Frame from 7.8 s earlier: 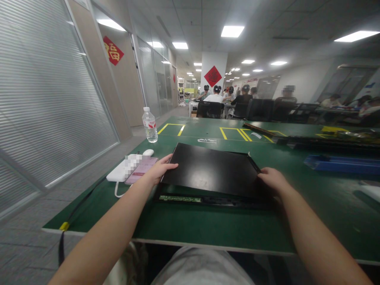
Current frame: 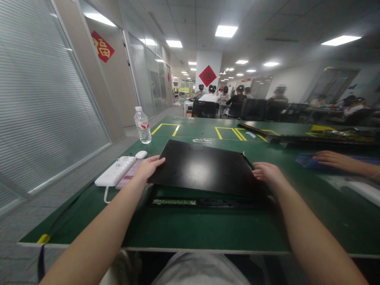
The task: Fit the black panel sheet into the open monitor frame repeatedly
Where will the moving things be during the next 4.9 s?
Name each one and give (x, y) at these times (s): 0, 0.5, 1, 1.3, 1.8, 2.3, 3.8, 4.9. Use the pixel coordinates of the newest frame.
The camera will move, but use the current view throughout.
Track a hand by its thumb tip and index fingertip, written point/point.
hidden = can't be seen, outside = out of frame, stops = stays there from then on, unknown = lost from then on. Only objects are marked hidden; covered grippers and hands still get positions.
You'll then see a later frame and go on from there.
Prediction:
left hand: (167, 160)/(166, 157) (167, 162)/(167, 158) (168, 164)/(169, 160) (173, 166)/(172, 163) (172, 167)/(172, 165) (175, 167)/(172, 166) (174, 167)/(173, 165) (169, 168)/(171, 166)

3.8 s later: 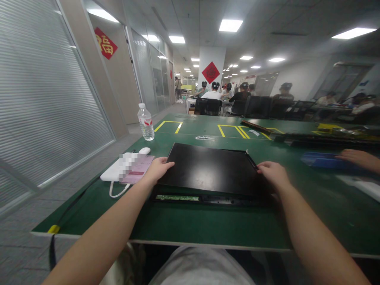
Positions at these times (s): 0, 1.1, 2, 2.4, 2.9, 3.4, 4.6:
left hand: (177, 164)/(175, 162) (172, 165)/(173, 163) (170, 168)/(171, 167) (173, 169)/(174, 164) (179, 185)/(184, 170) (172, 193)/(185, 171) (174, 182)/(180, 169)
right hand: (261, 168)/(257, 168) (260, 168)/(257, 167) (260, 167)/(257, 167) (260, 168)/(257, 168) (253, 171)/(248, 167) stops

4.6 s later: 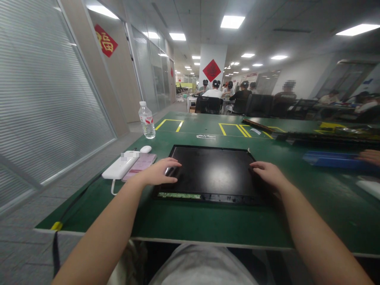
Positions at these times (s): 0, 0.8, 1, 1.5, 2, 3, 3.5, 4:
left hand: (175, 180)/(181, 167) (164, 169)/(172, 166) (165, 168)/(171, 164) (165, 168)/(172, 164) (165, 168)/(171, 163) (165, 167)/(173, 161) (169, 162)/(171, 152) (173, 160)/(171, 150)
right hand: (255, 169)/(249, 166) (260, 177)/(254, 172) (258, 175)/(254, 171) (257, 175)/(254, 171) (261, 175)/(255, 172) (260, 172)/(257, 165) (258, 172)/(256, 166) (260, 173)/(256, 168)

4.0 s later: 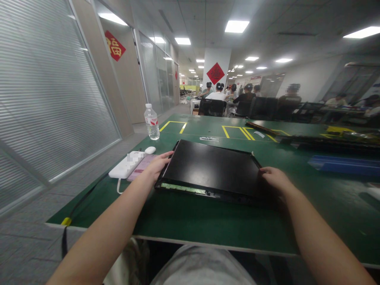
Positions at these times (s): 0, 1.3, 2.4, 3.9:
black panel sheet: (215, 167) (216, 168) (225, 156) (284, 154)
left hand: (177, 161)/(174, 152) (181, 160)/(177, 155) (172, 152)/(172, 147) (167, 171)/(180, 165)
right hand: (263, 176)/(259, 171) (265, 177)/(259, 172) (278, 156)/(269, 156) (299, 163)/(309, 164)

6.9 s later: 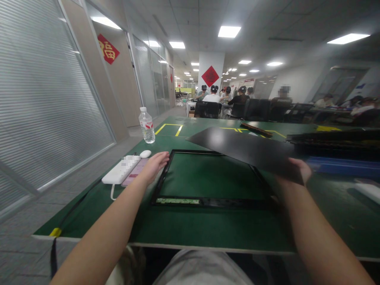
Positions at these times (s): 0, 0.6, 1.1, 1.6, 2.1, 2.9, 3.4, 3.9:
black panel sheet: (249, 150) (216, 158) (206, 159) (204, 162) (207, 165) (209, 167) (209, 168) (210, 171)
left hand: (166, 154)/(170, 153) (162, 155)/(166, 149) (161, 156)/(165, 148) (165, 159)/(163, 152) (171, 161)/(165, 153) (175, 165)/(168, 157) (175, 165)/(169, 159) (177, 168)/(173, 164)

